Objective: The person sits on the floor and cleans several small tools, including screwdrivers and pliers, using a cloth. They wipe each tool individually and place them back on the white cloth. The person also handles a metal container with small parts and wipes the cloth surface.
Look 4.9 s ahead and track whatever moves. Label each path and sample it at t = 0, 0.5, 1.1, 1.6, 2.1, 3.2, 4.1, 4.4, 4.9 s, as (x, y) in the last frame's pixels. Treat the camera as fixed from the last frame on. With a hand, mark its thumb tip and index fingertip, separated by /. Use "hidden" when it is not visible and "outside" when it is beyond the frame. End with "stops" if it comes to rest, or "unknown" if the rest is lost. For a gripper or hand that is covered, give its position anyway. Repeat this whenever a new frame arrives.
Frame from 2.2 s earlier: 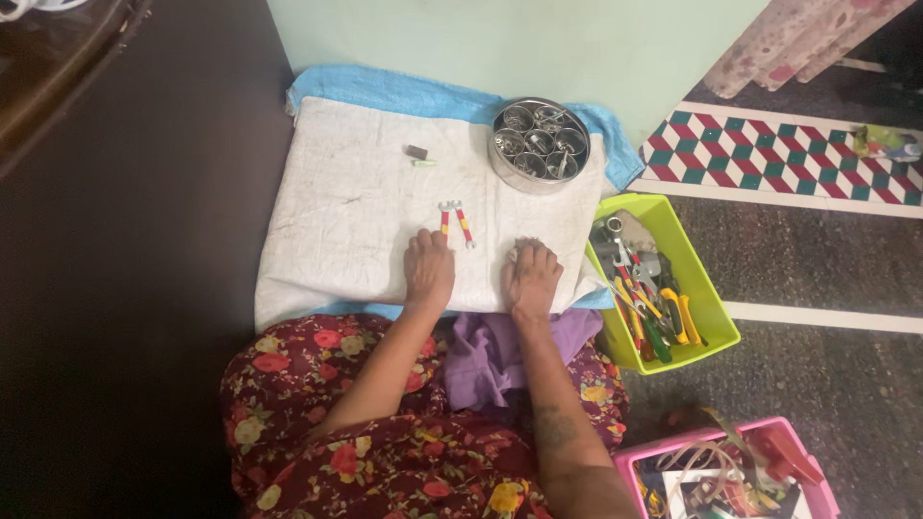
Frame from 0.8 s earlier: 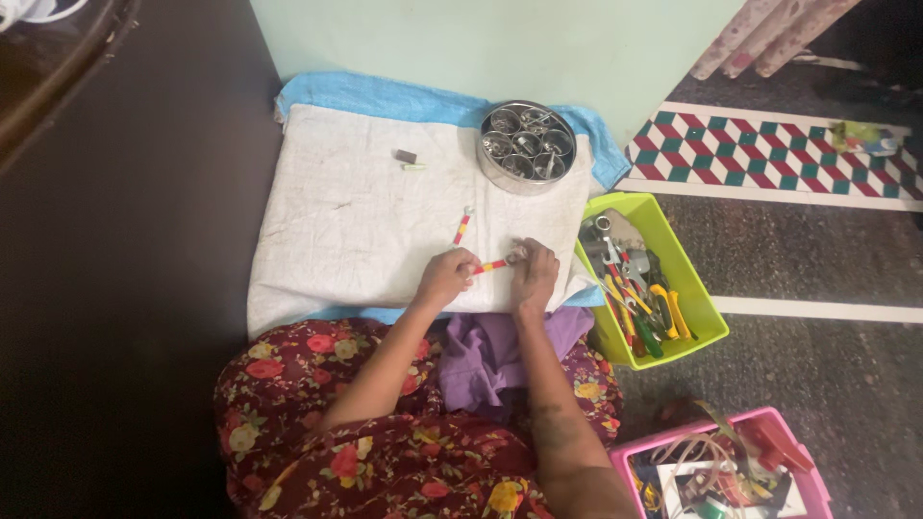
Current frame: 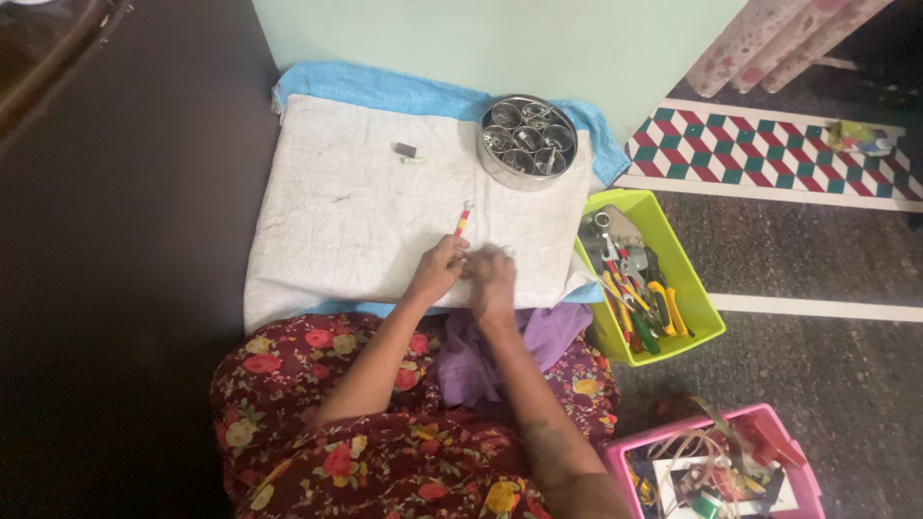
red and yellow spanner: (461, 222) (461, 222) (461, 222) (461, 222) (461, 222) (470, 244) (466, 243) (480, 245) (476, 246)
checkered rag: (477, 259) (513, 251) (488, 254) (470, 253) (517, 241) (505, 245) (505, 235) stops
left hand: (458, 262)/(465, 245) (466, 271)/(471, 259) (454, 252)/(464, 250) (454, 252)/(459, 244) (451, 249)/(460, 248) stops
right hand: (478, 271)/(472, 254) (511, 261)/(506, 248) (478, 266)/(481, 256) (464, 266)/(463, 253) (482, 263)/(483, 239) (504, 261)/(499, 244) (508, 253)/(503, 230) (506, 248)/(503, 228) (510, 241)/(505, 221)

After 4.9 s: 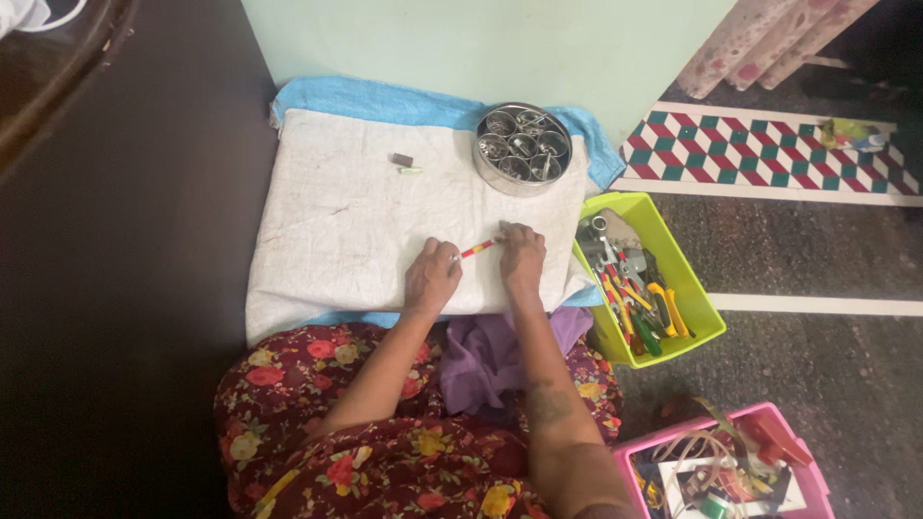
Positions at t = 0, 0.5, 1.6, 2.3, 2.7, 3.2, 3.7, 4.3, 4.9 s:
small dark metal piece: (402, 159) (402, 159) (402, 159) (434, 200) (452, 223) (457, 236) (469, 243) (458, 232) (454, 232)
small pale green tool: (410, 170) (410, 170) (410, 170) (440, 200) (457, 217) hidden hidden hidden hidden
checkered rag: (505, 235) (494, 248) (491, 234) (491, 225) (496, 229) (472, 244) (485, 251) (563, 257) (463, 243)
left hand: (459, 262)/(454, 254) (457, 261)/(455, 248) (415, 204)/(414, 187) (438, 197)/(438, 191) (463, 232)/(462, 215) (470, 239)/(467, 231) (477, 246)/(479, 233) (468, 231)/(465, 218) (453, 239)/(464, 223)
right hand: (511, 244)/(505, 224) (484, 256)/(486, 254) (485, 245)/(492, 223) (489, 234)/(492, 216) (497, 234)/(498, 214) (473, 255)/(477, 222) (485, 248)/(485, 243) (562, 252)/(568, 237) (459, 255)/(461, 233)

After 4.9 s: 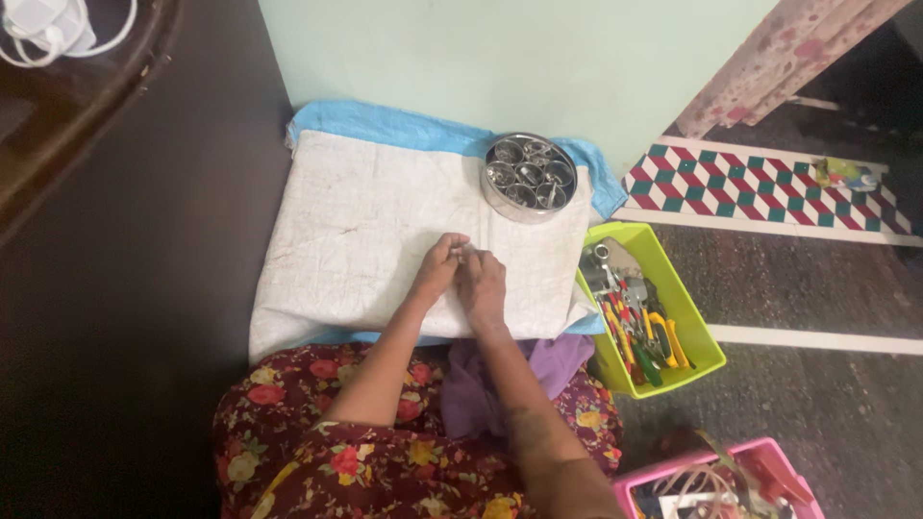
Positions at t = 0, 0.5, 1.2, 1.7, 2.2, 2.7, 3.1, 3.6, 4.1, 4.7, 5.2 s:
checkered rag: (466, 262) (476, 266) (485, 277) (491, 277) (479, 281) (485, 277) stops
left hand: (456, 259)/(467, 243) (466, 256)/(470, 243) (476, 264)/(475, 260) (477, 264)/(473, 260) (471, 258)/(471, 250) (474, 282)/(473, 243) (475, 295)/(474, 257) (471, 303)/(471, 269) (426, 352)/(420, 349) (405, 303)/(386, 293) (396, 315)/(390, 313)
right hand: (462, 275)/(464, 253) (475, 275)/(482, 245) (492, 249)/(481, 258) (489, 259)/(487, 259) (483, 261)/(480, 257) (486, 259)/(486, 255) (488, 261)/(488, 252) stops

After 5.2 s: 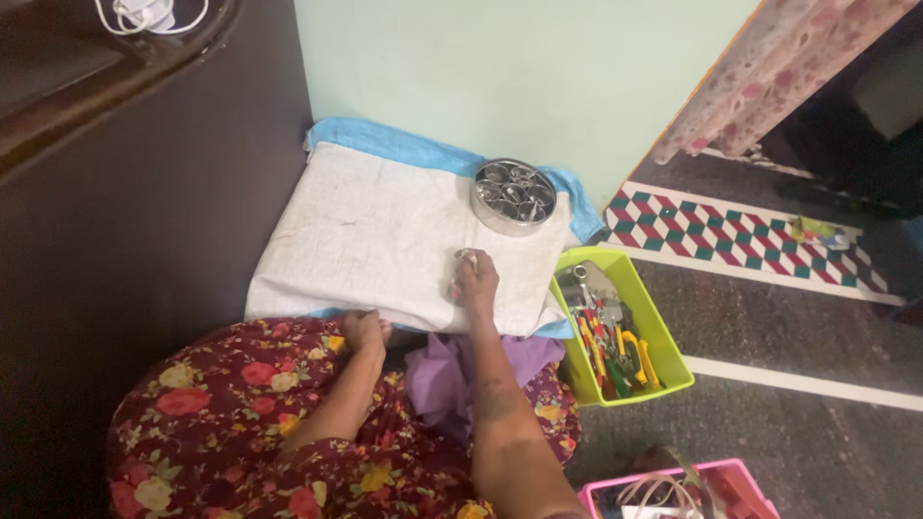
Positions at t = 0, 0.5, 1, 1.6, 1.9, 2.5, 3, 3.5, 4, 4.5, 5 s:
checkered rag: (460, 272) (459, 278) (461, 276) (464, 277) (462, 278) (458, 273) (457, 274) (459, 273) (461, 269) (451, 227) (442, 216)
white and blue sack cloth: (411, 238) (410, 242) (410, 243) (412, 243) (418, 241) (405, 246) (392, 241) stops
left hand: (377, 310)/(372, 309) (354, 308)/(340, 301) (336, 302)/(322, 297) (336, 298)/(324, 287) (337, 300)/(317, 283) (298, 346)/(296, 338) (374, 272)/(367, 261) (393, 260)/(388, 227) (448, 257)/(452, 250) (444, 202)/(448, 207) (433, 197)/(437, 198)
right hand: (465, 262)/(462, 255) (466, 266)/(461, 259) (466, 267)/(464, 260) (467, 264)/(464, 260) (467, 263)/(464, 256) (459, 263)/(458, 252) (459, 263)/(457, 253) (458, 263)/(457, 255) (466, 247)/(461, 251) (454, 198)/(453, 203) (453, 184)/(447, 194)

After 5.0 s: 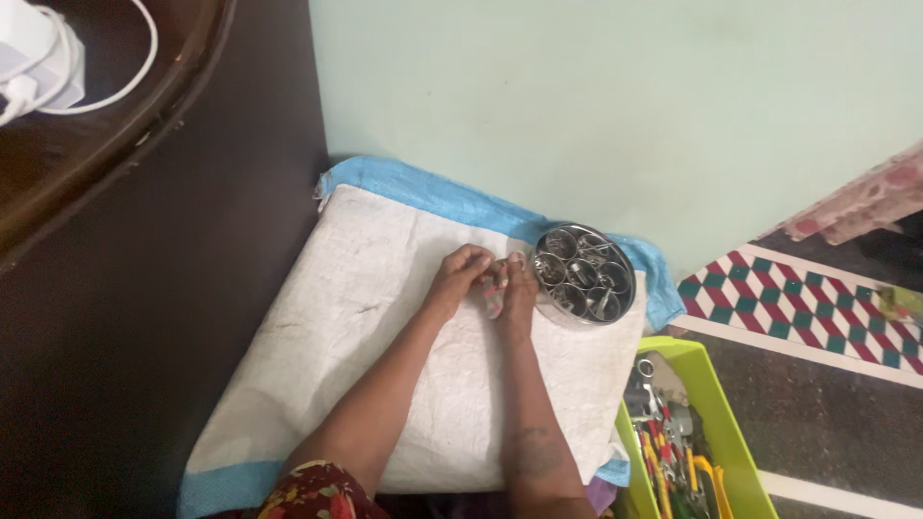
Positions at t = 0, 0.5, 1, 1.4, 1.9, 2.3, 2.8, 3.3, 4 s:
checkered rag: (495, 287) (489, 295) (657, 420) (578, 377) (564, 374) (565, 375) (552, 414) (484, 352) (484, 352)
round steel parts container: (581, 275) (581, 275) (581, 275) (581, 275) (579, 277) (578, 288) (575, 316) stops
shiny metal socket: hidden hidden (580, 276) (580, 276) (580, 276) (580, 276) (580, 276) (569, 290) (552, 311)
left hand: (484, 259)/(488, 258) (481, 260)/(485, 257) (493, 269)/(495, 265) (485, 265)/(491, 263) (485, 269)/(486, 265) (496, 277)/(490, 270) (484, 314)/(481, 299) (457, 294)/(463, 291) (464, 300)/(466, 294)
right hand: (514, 254)/(506, 265) (485, 279)/(488, 266) (664, 387)/(685, 385) (585, 333)/(592, 312) (568, 329)/(583, 321) (573, 340)/(581, 336) (544, 378)/(556, 361) (584, 308)/(576, 306) (556, 314)/(554, 289)

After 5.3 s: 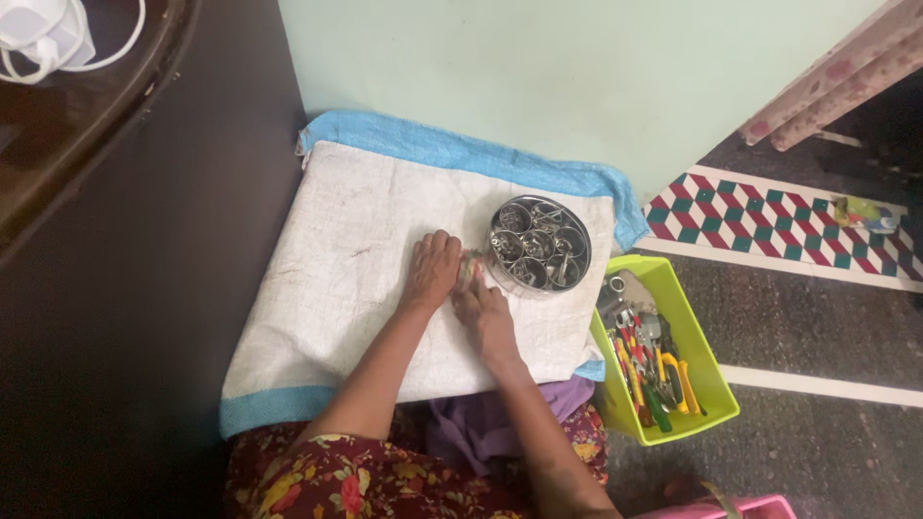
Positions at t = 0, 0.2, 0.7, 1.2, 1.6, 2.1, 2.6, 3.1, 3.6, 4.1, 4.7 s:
checkered rag: (469, 280) (469, 289) (469, 289) (462, 281) (401, 262) (397, 265) (389, 265) stops
small steel cup: (506, 245) (506, 245) (506, 245) (506, 245) (504, 239) (481, 255) (443, 277) (434, 269) (475, 288) (491, 309) (491, 309)
left hand: (459, 253)/(456, 249) (461, 252)/(456, 250) (457, 253)/(456, 248) (472, 290)/(469, 259) (407, 259)/(405, 237) (395, 256)/(401, 248) (383, 252)/(391, 238) (377, 248)/(385, 237) (385, 248)/(387, 238) stops
right hand: (468, 309)/(460, 289) (523, 314)/(519, 300) (599, 291)/(601, 281) (517, 262)/(516, 246) (504, 254)/(505, 252) (471, 271)/(481, 249) (451, 296)/(441, 256) (442, 277)/(421, 245) (477, 306)/(471, 273) (541, 276)/(540, 269) (525, 245)/(534, 236)

